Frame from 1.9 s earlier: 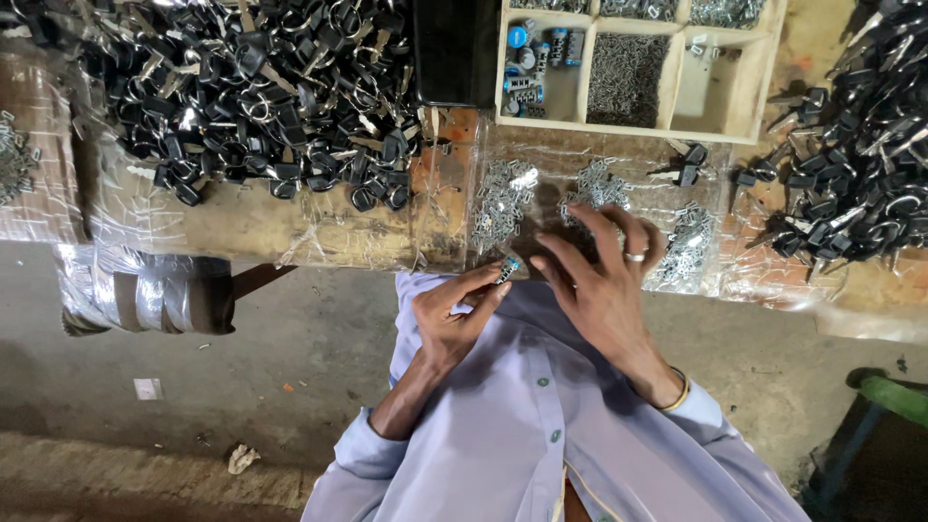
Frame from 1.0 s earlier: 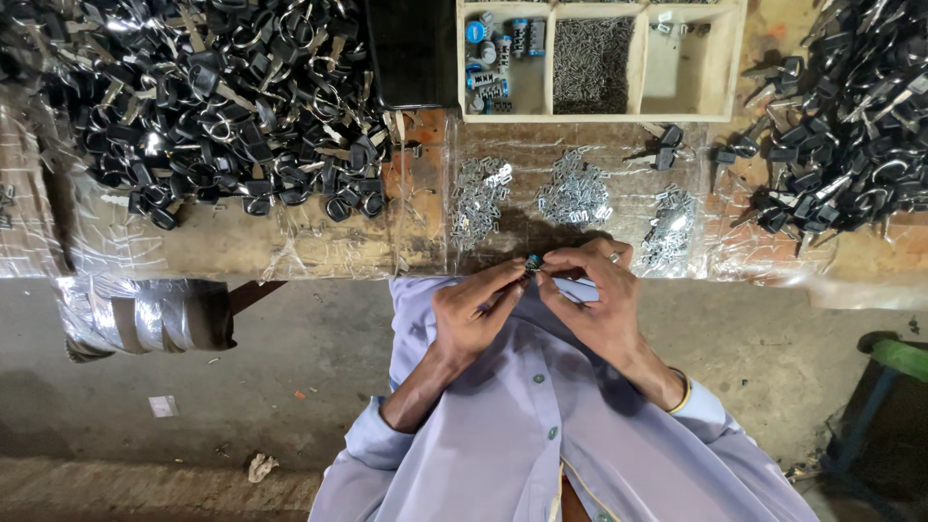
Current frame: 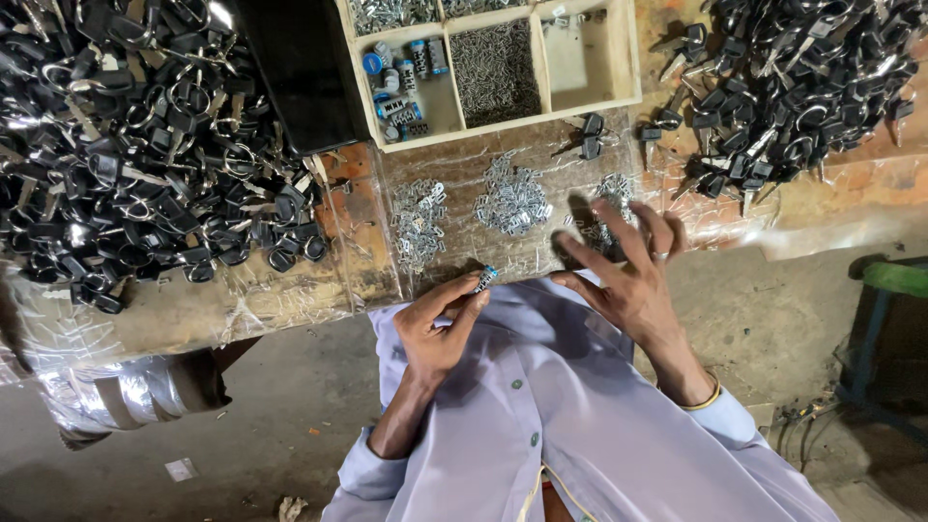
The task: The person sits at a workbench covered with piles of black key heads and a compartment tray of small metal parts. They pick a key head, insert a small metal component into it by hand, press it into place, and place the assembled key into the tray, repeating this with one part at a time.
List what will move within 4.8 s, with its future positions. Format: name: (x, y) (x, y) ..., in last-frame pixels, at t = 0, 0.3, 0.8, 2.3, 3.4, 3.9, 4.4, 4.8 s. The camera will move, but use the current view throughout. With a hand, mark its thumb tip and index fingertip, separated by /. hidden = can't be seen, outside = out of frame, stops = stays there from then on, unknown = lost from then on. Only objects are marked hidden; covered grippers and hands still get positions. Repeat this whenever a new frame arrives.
small metal lock cylinder with blue cap: (486, 278) (483, 282) (467, 292) (472, 297) (477, 295) (475, 297) (480, 321) (468, 320)
pair of black-headed keys on a ring: (587, 135) (587, 135) (587, 135) (587, 135) (587, 135) (587, 135) (587, 135) (615, 190)
left hand: (480, 297)/(470, 278) (478, 300)/(467, 280) (463, 310)/(451, 290) (467, 316)/(459, 298) (474, 312)/(463, 295) (468, 317)/(461, 303) (475, 338)/(477, 327) (472, 331)/(467, 310)
right hand: (556, 281)/(565, 243) (546, 290)/(551, 283) (480, 302)/(487, 284) (481, 309)/(486, 292) (502, 311)/(500, 302) (486, 318)/(488, 311) (491, 334)/(493, 319) (578, 232)/(598, 210)

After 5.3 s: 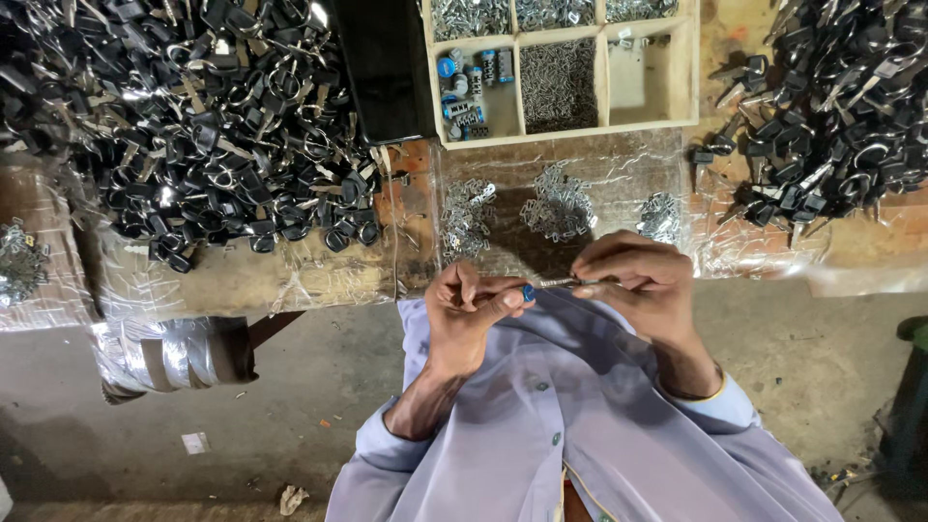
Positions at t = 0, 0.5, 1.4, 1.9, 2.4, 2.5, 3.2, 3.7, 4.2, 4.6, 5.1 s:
small metal lock cylinder with blue cap: (525, 293) (528, 313) hidden hidden hidden hidden hidden hidden hidden hidden hidden
pair of black-headed keys on a ring: (583, 280) (551, 309) hidden hidden hidden hidden hidden hidden hidden hidden hidden
pair of black-headed keys on a ring: (710, 151) (710, 151) (738, 141) (738, 179) (639, 144) (630, 147) (619, 131) stops
small metal lock cylinder with blue cap: hidden hidden hidden hidden hidden hidden (466, 20) outside outside outside outside
left hand: (511, 294)/(473, 298) (521, 327)/(481, 322) (471, 286)/(454, 283) (479, 105)/(469, 97) (483, 37)/(485, 45) (479, 44)/(479, 44) (472, 40)/(471, 6) outside outside outside outside
right hand: (577, 288)/(585, 271) (557, 331)/(542, 322) (693, 109)/(709, 106) (715, 157)/(738, 168) (631, 145)/(645, 119) (606, 139)/(617, 118) (516, 25)/(519, 2) outside outside outside outside

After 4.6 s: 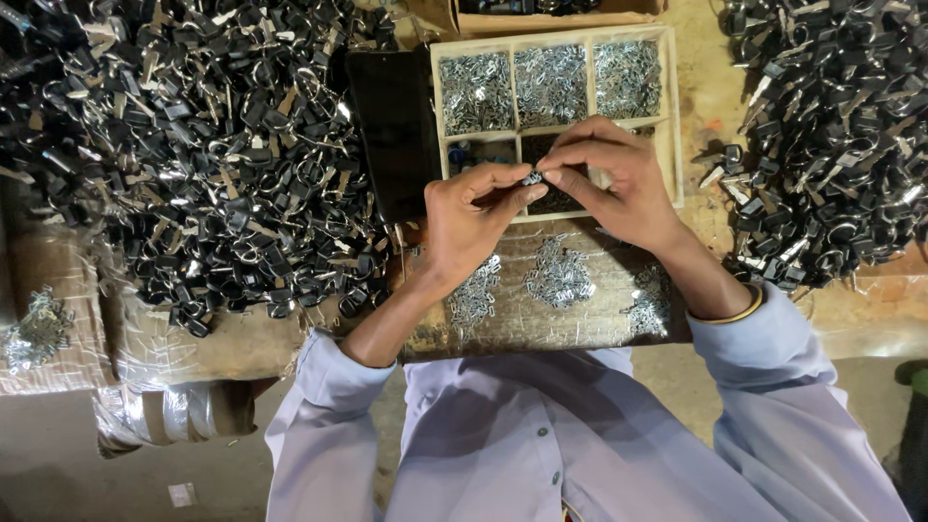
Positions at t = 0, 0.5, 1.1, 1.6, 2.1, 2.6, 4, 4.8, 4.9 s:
left hand: (533, 190)/(528, 167) (529, 196)/(524, 178) (524, 199)/(517, 183) (517, 198)/(517, 178) (528, 194)/(526, 169) (536, 192)/(532, 163) (527, 195)/(521, 177) stops
right hand: (554, 177)/(547, 165) (547, 186)/(536, 176) (534, 188)/(523, 180) (548, 178)/(535, 165) (566, 178)/(562, 164) (570, 162)/(569, 146) (557, 177)/(548, 163) stops

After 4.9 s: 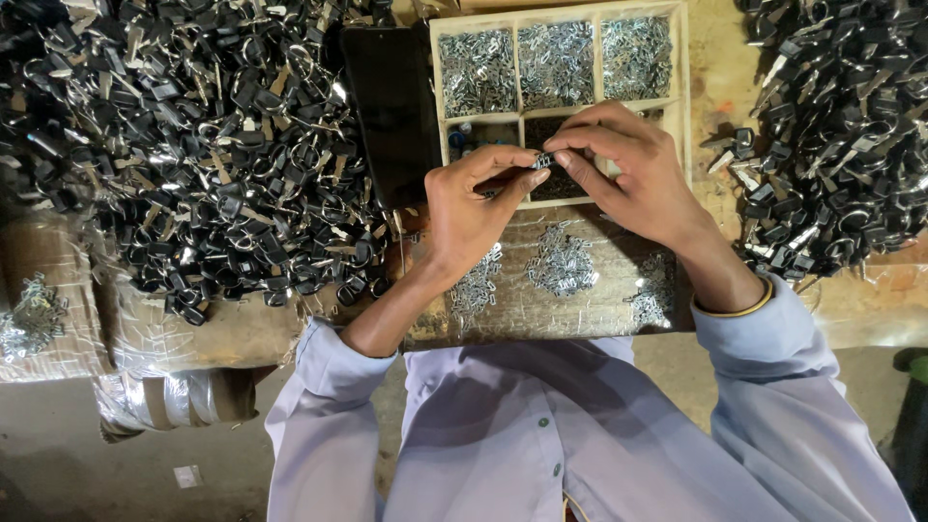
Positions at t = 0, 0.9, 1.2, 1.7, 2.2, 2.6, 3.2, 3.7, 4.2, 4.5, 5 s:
pair of black-headed keys on a ring: (622, 226) (622, 226) (622, 226) (622, 226) (622, 226) (622, 226) (618, 246) (634, 266) stops
small metal lock cylinder with blue cap: (542, 161) (538, 166) (540, 163) (547, 163) (542, 172) (536, 178) (537, 204) (547, 343) (540, 414) (540, 408) (529, 404)
left hand: (538, 175)/(531, 156) (529, 183)/(523, 164) (531, 180)/(525, 162) (535, 180)/(529, 162) (533, 187)/(528, 170) (530, 191)/(525, 175) (530, 220)/(522, 204) (534, 356)/(527, 341) (536, 425)/(529, 405) (538, 420)/(530, 402) (528, 417)/(517, 400)
right hand: (561, 159)/(554, 142) (553, 165)/(551, 151) (559, 140)/(579, 139) (566, 154)/(556, 141) (559, 171)/(554, 155) (556, 185)/(545, 164) (613, 260)/(621, 249) (611, 384)/(619, 362) (590, 425)/(608, 384) (604, 414)/(607, 406) (596, 417)/(597, 406)

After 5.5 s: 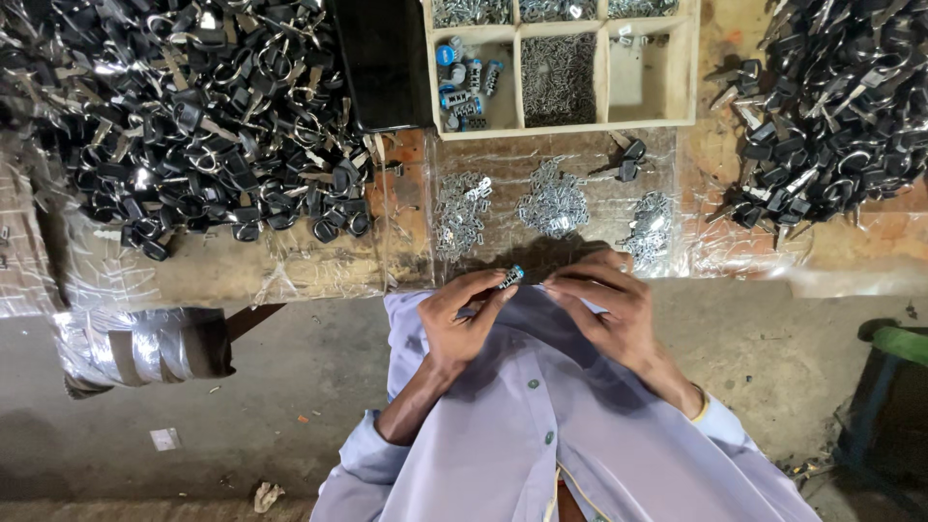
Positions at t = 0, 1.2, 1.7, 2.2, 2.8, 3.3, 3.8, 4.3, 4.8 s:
left hand: (508, 291)/(497, 274) (506, 292)/(494, 277) (521, 290)/(511, 273) (508, 289)/(495, 274) (512, 291)/(499, 275) (509, 292)/(501, 278) (517, 300)/(513, 291) (511, 293)/(500, 280) (508, 295)/(497, 280)
right hand: (555, 293)/(554, 282) (551, 267)/(552, 259) (540, 288)/(540, 277) (543, 293)/(549, 277) (543, 293)/(544, 285) (528, 289)/(533, 278) (535, 295)/(545, 284) (553, 297)/(558, 288) (524, 290)/(535, 272)

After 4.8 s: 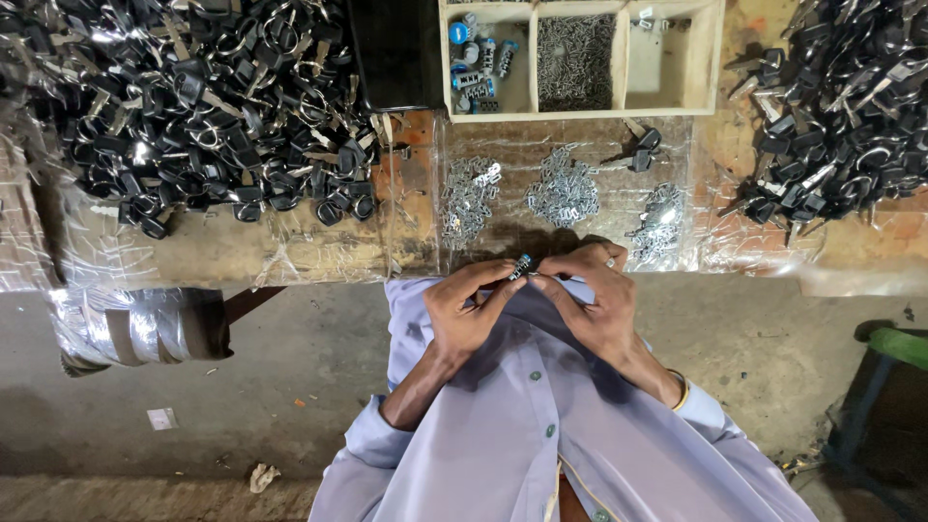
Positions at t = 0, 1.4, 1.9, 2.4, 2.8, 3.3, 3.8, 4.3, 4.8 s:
small metal lock cylinder with blue cap: (519, 267) (506, 266) (521, 266) (552, 257) (554, 254) (546, 264) (553, 266) (552, 258) (547, 260)
left hand: (518, 282)/(506, 265) (503, 280)/(490, 265) (507, 281)/(507, 272) (547, 271)/(537, 256) (549, 266)/(540, 250) (543, 277)/(531, 262) (535, 280)/(540, 269) (549, 270)/(539, 255) (539, 273)/(533, 252)
right hand: (535, 276)/(547, 258) (528, 274)/(526, 265) (527, 290)/(530, 279) (603, 263)/(633, 225) (607, 263)/(631, 236) (570, 277)/(577, 265) (556, 289)/(568, 273) (605, 257)/(645, 216) (585, 278)/(585, 266)

